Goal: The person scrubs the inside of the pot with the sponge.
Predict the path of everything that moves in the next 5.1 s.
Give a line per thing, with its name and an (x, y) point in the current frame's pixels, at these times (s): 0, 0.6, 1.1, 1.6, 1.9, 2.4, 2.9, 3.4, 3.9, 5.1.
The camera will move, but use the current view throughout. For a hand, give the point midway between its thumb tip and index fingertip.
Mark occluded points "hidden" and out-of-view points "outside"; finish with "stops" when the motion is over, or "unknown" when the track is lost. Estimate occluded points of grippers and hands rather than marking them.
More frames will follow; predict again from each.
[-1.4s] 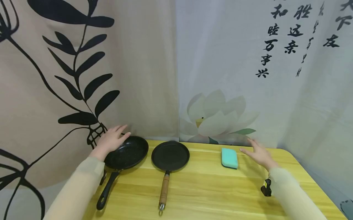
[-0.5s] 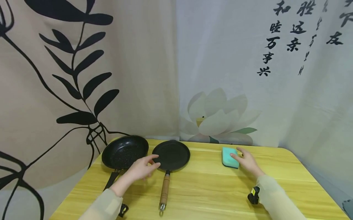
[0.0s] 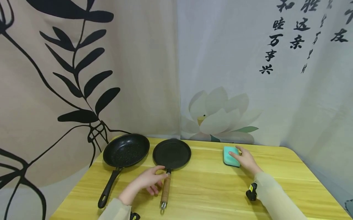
teal sponge: (231, 156) (230, 155) (228, 155) (228, 155) (227, 150) (216, 145) (216, 146) (215, 147) (205, 149) (194, 163)
flat black pan with wooden handle: (172, 155) (172, 155) (172, 155) (172, 155) (172, 155) (172, 155) (176, 156) (185, 159) stops
left hand: (163, 171) (166, 178) (166, 179) (166, 179) (166, 179) (166, 179) (172, 180) (182, 184) stops
right hand: (229, 148) (224, 149) (224, 152) (224, 152) (222, 148) (212, 144) (211, 145) (211, 146) (201, 148) (193, 166)

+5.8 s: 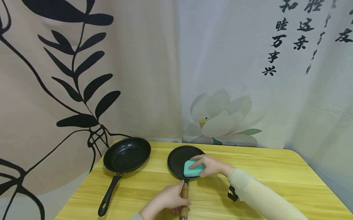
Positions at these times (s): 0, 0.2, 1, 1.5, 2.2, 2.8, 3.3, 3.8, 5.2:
teal sponge: (194, 169) (193, 169) (187, 167) (182, 165) (179, 160) (178, 157) (179, 155) (184, 152) (189, 153)
right hand: (192, 171) (191, 172) (184, 170) (179, 168) (175, 162) (174, 159) (175, 157) (181, 154) (186, 156)

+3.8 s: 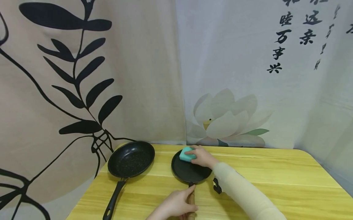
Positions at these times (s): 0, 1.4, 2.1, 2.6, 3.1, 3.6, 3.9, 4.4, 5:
teal sponge: (188, 155) (193, 156) (195, 160) (195, 163) (195, 166) (195, 166) (195, 167) (193, 168) (191, 169)
right hand: (184, 156) (190, 159) (191, 162) (191, 166) (191, 169) (190, 169) (191, 170) (190, 171) (188, 173)

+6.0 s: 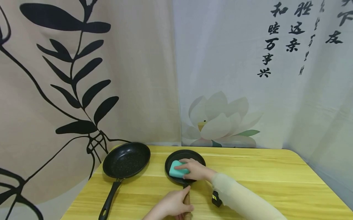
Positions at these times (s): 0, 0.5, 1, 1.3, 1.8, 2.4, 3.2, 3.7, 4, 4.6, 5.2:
teal sponge: (179, 169) (176, 166) (175, 163) (175, 163) (175, 162) (176, 161) (177, 159) (179, 158) (181, 157) (185, 156) (187, 157)
right hand: (175, 172) (173, 169) (172, 166) (172, 166) (172, 165) (172, 163) (174, 162) (176, 160) (177, 159) (182, 158) (184, 160)

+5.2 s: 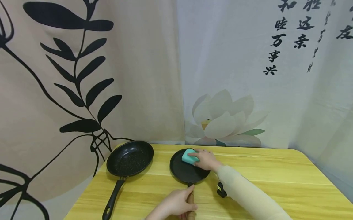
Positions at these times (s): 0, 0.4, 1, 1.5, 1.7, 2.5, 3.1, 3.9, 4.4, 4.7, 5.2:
teal sponge: (190, 156) (192, 159) (194, 162) (194, 164) (194, 165) (192, 167) (187, 169) (181, 163) (181, 161) (181, 160) (182, 158)
right hand: (187, 159) (189, 162) (190, 165) (191, 167) (191, 168) (188, 170) (183, 172) (178, 167) (178, 163) (178, 163) (179, 161)

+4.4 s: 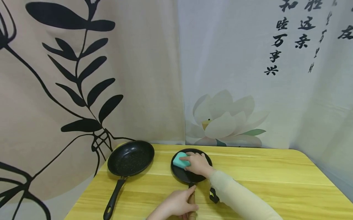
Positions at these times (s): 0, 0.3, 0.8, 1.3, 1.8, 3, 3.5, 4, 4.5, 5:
teal sponge: (181, 161) (182, 159) (183, 158) (185, 157) (187, 157) (193, 158) (196, 161) (197, 163) (196, 165) (196, 167)
right hand: (178, 163) (179, 163) (180, 161) (181, 160) (183, 160) (189, 160) (192, 163) (193, 166) (193, 168) (191, 170)

